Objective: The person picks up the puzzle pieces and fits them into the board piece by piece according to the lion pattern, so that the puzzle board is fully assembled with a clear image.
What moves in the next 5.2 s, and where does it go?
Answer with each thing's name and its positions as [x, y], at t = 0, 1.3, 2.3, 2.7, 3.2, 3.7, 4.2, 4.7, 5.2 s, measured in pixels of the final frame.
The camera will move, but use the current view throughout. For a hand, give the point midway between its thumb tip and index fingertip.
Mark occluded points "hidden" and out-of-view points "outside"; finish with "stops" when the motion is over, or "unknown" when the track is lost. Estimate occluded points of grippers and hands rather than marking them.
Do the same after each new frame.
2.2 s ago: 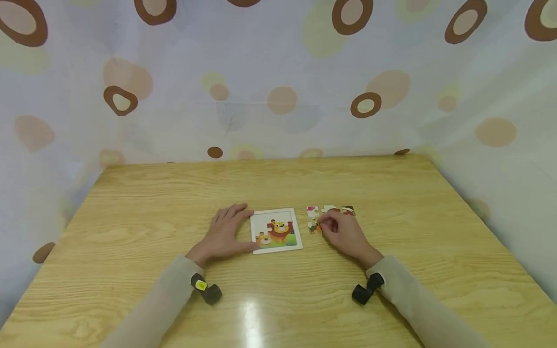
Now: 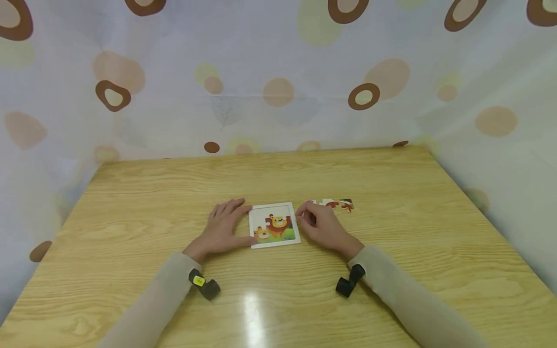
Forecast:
brown lion mane puzzle piece: [272, 221] [271, 223] [273, 221] [276, 222] [275, 220] [295, 217] [319, 213] [332, 215] [333, 217]
right hand: [302, 216] [280, 221] [283, 221] [284, 218] [284, 213] [302, 209] [325, 206] [339, 209] [339, 212]

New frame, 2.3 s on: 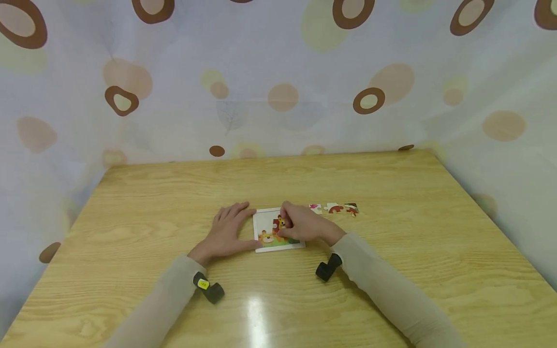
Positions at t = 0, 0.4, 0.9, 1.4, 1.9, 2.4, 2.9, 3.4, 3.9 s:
brown lion mane puzzle piece: [278, 224] [281, 226] [280, 223] [299, 220] [323, 217] [336, 219] stops
right hand: [288, 225] [288, 221] [288, 216] [306, 212] [330, 209] [344, 213] [344, 216] stops

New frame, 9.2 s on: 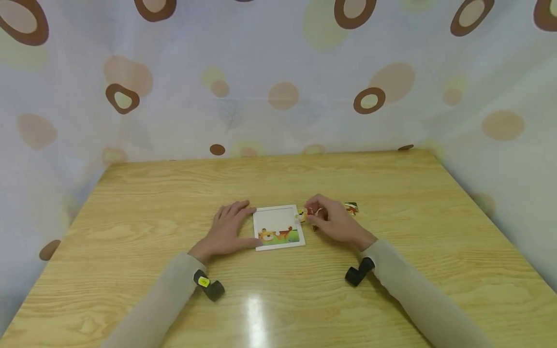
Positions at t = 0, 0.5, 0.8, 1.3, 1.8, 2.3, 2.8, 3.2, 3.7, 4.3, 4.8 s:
lion face puzzle piece: hidden [331, 216] [343, 215] [361, 222] [358, 225] stops

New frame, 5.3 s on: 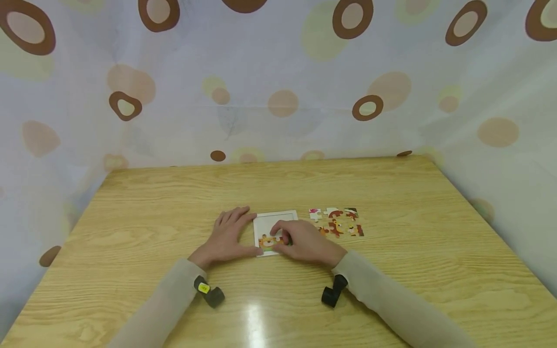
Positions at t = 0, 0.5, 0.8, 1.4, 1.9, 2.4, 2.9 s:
right hand: [279, 239] [278, 240] [276, 240] [276, 239] [277, 239] [274, 237] [277, 224]

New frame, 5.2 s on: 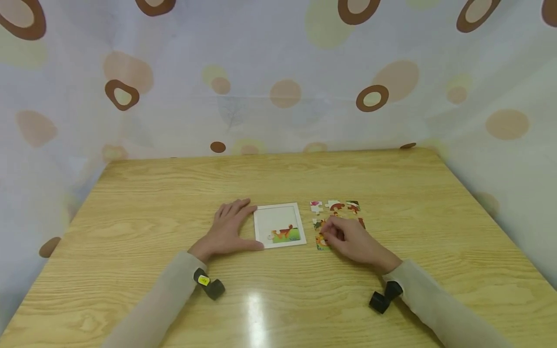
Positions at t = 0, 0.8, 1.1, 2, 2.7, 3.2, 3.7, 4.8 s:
orange paws and grass puzzle piece: [279, 236] [279, 236] [279, 236] [279, 236] [278, 237] [280, 236] [282, 236] [295, 227]
right hand: [327, 233] [312, 227] [299, 229] [289, 236] [287, 236] [287, 235] [289, 235] [306, 223]

